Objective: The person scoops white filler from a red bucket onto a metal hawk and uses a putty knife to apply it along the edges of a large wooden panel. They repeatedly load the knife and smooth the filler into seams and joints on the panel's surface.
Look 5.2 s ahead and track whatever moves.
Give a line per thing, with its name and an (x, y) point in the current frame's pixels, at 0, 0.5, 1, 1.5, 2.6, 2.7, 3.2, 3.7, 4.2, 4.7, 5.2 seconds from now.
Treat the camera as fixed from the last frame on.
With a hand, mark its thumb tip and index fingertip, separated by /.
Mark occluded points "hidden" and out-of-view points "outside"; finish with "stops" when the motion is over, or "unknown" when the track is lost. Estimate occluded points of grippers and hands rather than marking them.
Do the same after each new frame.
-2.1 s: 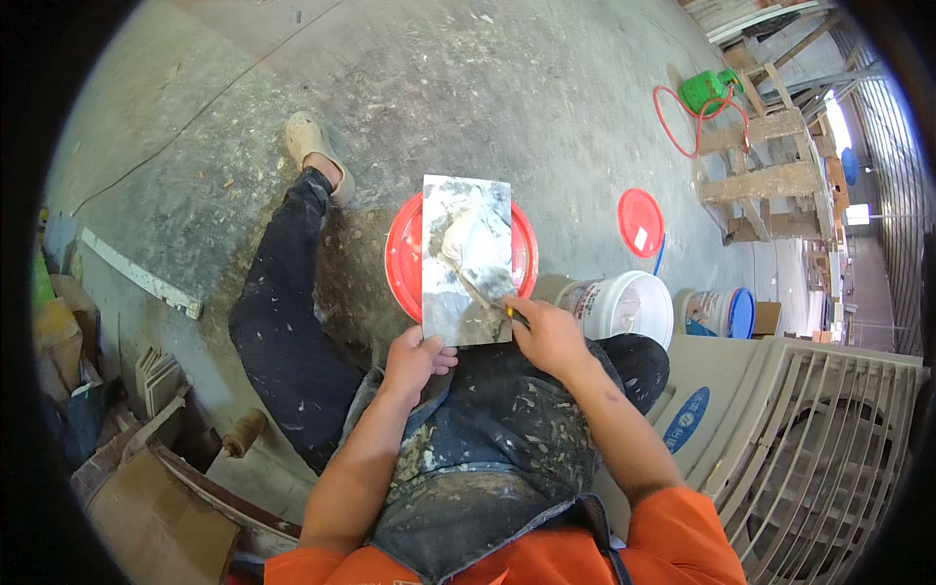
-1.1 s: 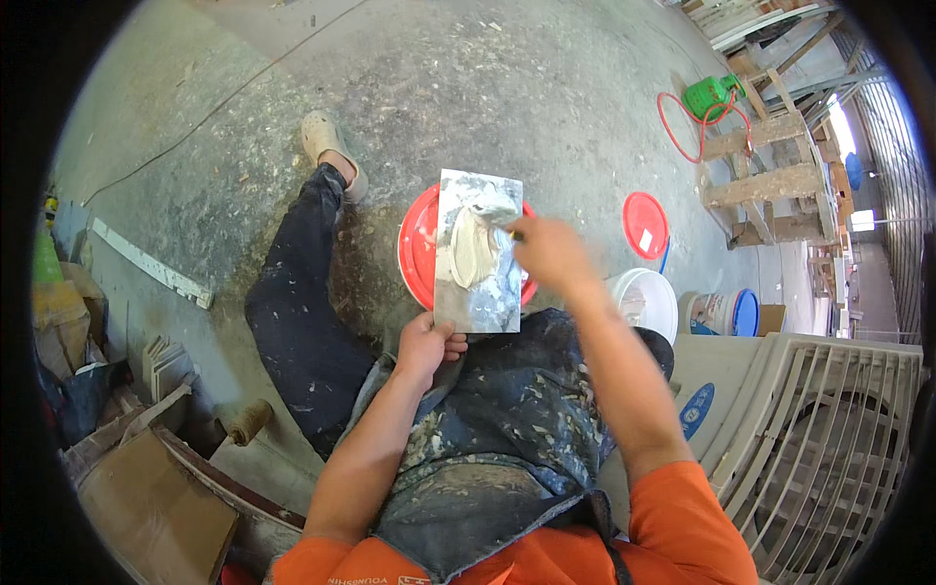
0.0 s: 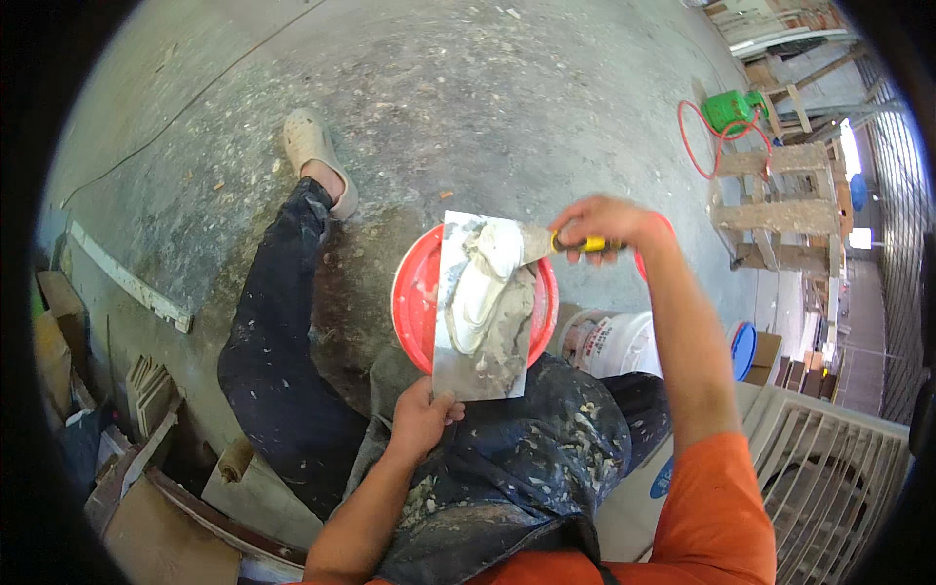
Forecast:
rectangular metal filler plate (hawk): (484, 307) (483, 294) (475, 297) (469, 303) (486, 315) (481, 299) (473, 251) (479, 291) (484, 297) (492, 301) (453, 286)
putty knife with yellow and black handle: (556, 243) (466, 323) (520, 399) (547, 321) (574, 419) (578, 421) (598, 436) (659, 309) (577, 355) (663, 273) (561, 346)
left hand: (450, 392)/(456, 389) (446, 379)/(452, 371) (441, 370)/(449, 368) (429, 368)/(437, 346) (377, 471)/(397, 347) (369, 456)/(392, 329) (372, 394)/(396, 284) (373, 418)/(409, 322) (434, 442)/(440, 347) (384, 420)/(405, 332) (354, 423)/(381, 323)
right hand: (563, 239)/(552, 236) (476, 384)/(470, 367) (526, 409)/(518, 389) (561, 338)/(549, 314) (578, 450)/(581, 419) (579, 455)/(583, 422) (591, 463)/(605, 435) (664, 347)/(648, 303) (586, 382)/(577, 348) (675, 305)/(673, 258) (564, 384)/(565, 358)

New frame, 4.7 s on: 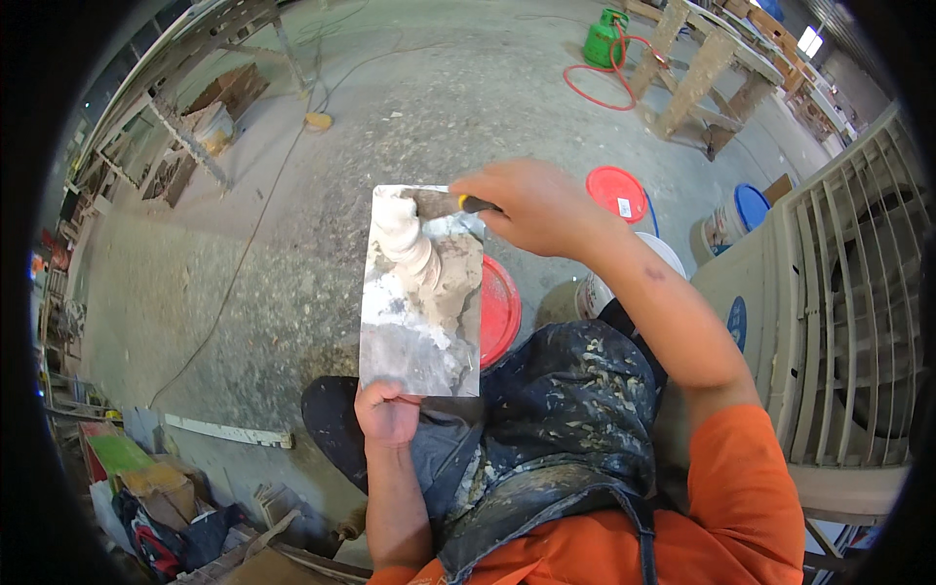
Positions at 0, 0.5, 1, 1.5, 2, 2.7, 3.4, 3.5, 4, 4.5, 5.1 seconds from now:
rectangular metal filler plate (hawk): (423, 290) (387, 289) (383, 288) (380, 287) (404, 299) (389, 284) (377, 284) (392, 282) (445, 301) (444, 339) (344, 283)
putty knife with yellow and black handle: (459, 203) (471, 288) (492, 319) (454, 257) (497, 331) (495, 362) (481, 328) (480, 288) (511, 209) (487, 263) (455, 334)
left hand: (389, 385)/(390, 335) (365, 386)/(366, 329) (368, 378)/(368, 325) (355, 384)/(359, 325) (369, 385)/(376, 331) (372, 362)/(382, 331) (402, 373)/(384, 331) (408, 377)/(393, 334) (422, 401)/(423, 352) (428, 386)/(426, 347) (381, 370)/(369, 324)
right hand: (487, 212)/(460, 192) (499, 314)/(477, 293) (519, 352)/(497, 328) (472, 259)/(461, 257) (514, 339)/(499, 343) (519, 364)/(498, 348) (498, 334)/(488, 322) (499, 294)/(487, 283) (535, 206)/(509, 203) (437, 317)/(429, 311) (472, 336)/(460, 331)

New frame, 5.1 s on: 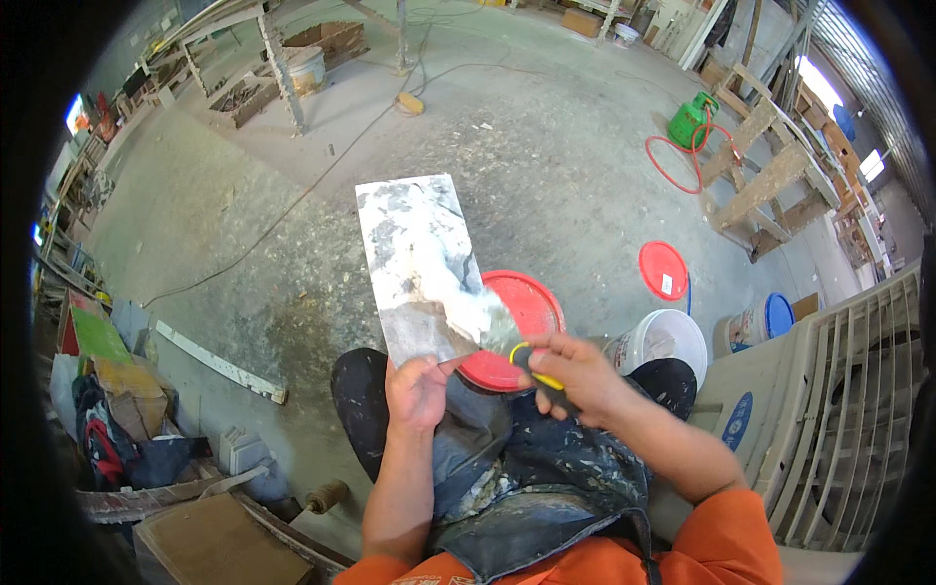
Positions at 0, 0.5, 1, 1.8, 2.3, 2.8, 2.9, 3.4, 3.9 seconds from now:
rectangular metal filler plate (hawk): (421, 269) (473, 285) (445, 280) (405, 306) hidden hidden hidden hidden hidden
putty knife with yellow and black handle: (516, 351) (521, 238) (518, 303) (544, 324) hidden hidden hidden hidden hidden
left hand: (433, 362)/(429, 316) (440, 383)/(440, 331) (407, 377)/(419, 323) (380, 365)/(388, 342) unknown
right hand: (534, 358)/(519, 350) (541, 250)/(523, 234) (536, 329)/(525, 299) (553, 331)/(544, 326) unknown

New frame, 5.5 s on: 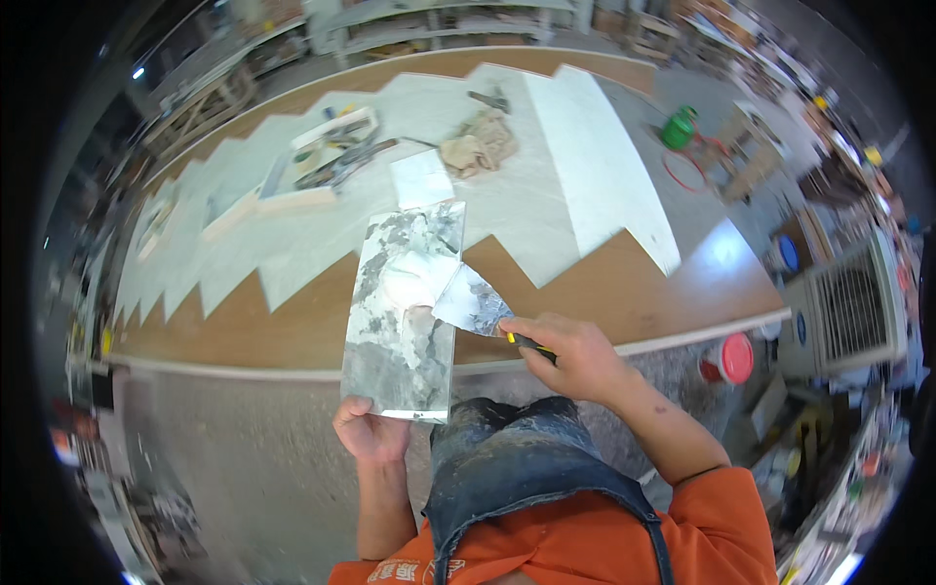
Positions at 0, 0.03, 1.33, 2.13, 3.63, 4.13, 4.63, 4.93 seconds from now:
rectangular metal filler plate (hawk): (404, 312) (406, 313) (556, 280) (632, 275) (627, 275) (567, 256) (560, 249) (558, 256)
putty knife with yellow and black handle: (502, 329) (501, 335) (619, 387) (764, 350) (708, 349) (617, 344) (729, 358) (732, 351)
left hand: (370, 411)/(377, 351) (363, 400)/(374, 343) (459, 298)/(501, 264) (608, 271)/(605, 256) (580, 272)/(593, 257) (492, 267)/(521, 245) (493, 248)/(517, 231) (503, 252)/(518, 233)
right hand: (533, 354)/(510, 327) (529, 357)/(508, 329) (625, 425)/(627, 396) (764, 353)/(760, 349) (714, 367)/(719, 351) (623, 374)/(629, 349) (727, 362)/(724, 358) (730, 352)/(728, 351)

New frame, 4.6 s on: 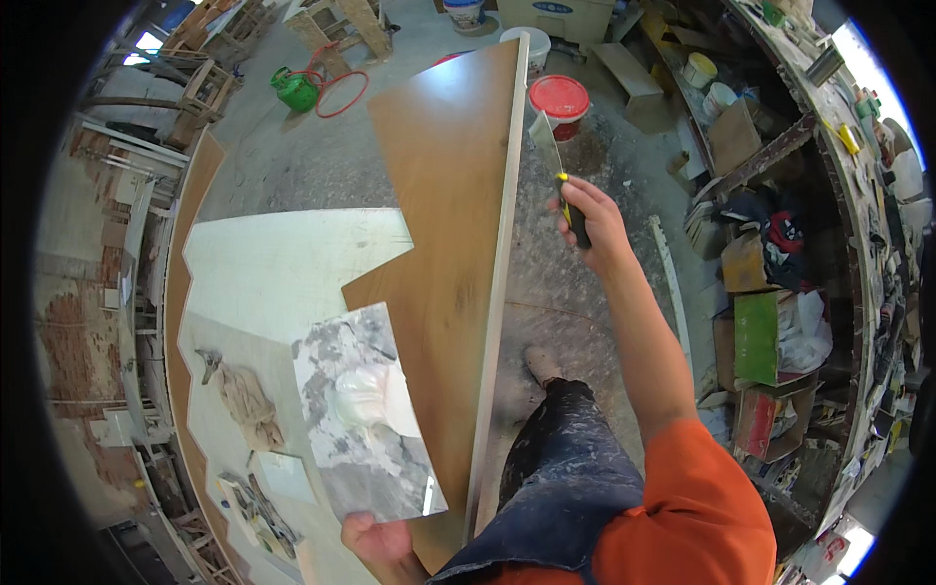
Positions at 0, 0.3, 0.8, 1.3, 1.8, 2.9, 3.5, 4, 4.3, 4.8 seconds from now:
rectangular metal filler plate (hawk): (367, 414) (375, 410) (376, 404) (380, 426) (383, 488) (387, 508) (374, 562) (374, 536) (377, 531) (377, 525)
putty knife with yellow and black handle: (562, 175) (551, 154) (541, 172) (550, 230) (547, 271) (532, 353) outside (536, 394) (528, 338) (518, 346)
left hand: (366, 520)/(346, 464) (370, 511)/(348, 460) (369, 507)/(348, 455) (379, 529)/(353, 477) (386, 574)/(359, 524) outside/(369, 547) outside/(367, 584) outside/(358, 568) outside/(359, 563) outside/(359, 559)
right hand: (567, 187)/(558, 179) (553, 162)/(548, 157) (545, 188)/(544, 178) (551, 246)/(555, 232) (555, 288)/(547, 271) (532, 383)/(533, 356) outside (543, 417)/(536, 391) (532, 355)/(528, 335) (520, 366)/(524, 344)

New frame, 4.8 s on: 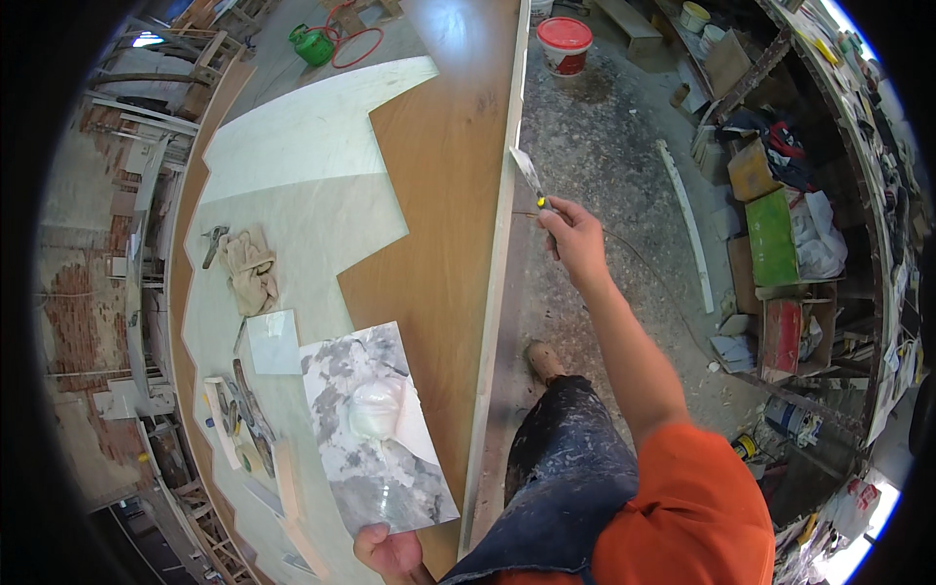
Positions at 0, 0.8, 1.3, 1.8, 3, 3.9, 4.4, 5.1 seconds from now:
rectangular metal filler plate (hawk): (376, 430) (387, 461) (379, 460) (379, 462) (362, 510) (378, 528) stops
putty knife with yellow and black handle: (540, 197) (545, 276) (520, 263) (517, 330) (514, 478) (499, 389) (494, 437) (442, 562)
left hand: (379, 533)/(351, 482) (393, 554)/(365, 503) (383, 554)/(355, 505) (383, 558)/(357, 507) (390, 583)/(360, 543) outside/(359, 556) outside/(362, 562) outside/(369, 552)
right hand: (544, 215)/(545, 201) (550, 294)/(543, 275) (519, 284)/(524, 264) (516, 348)/(524, 326) (536, 495)/(524, 471) (500, 410)/(505, 385) (493, 455)/(501, 434) (465, 575)/(451, 562)

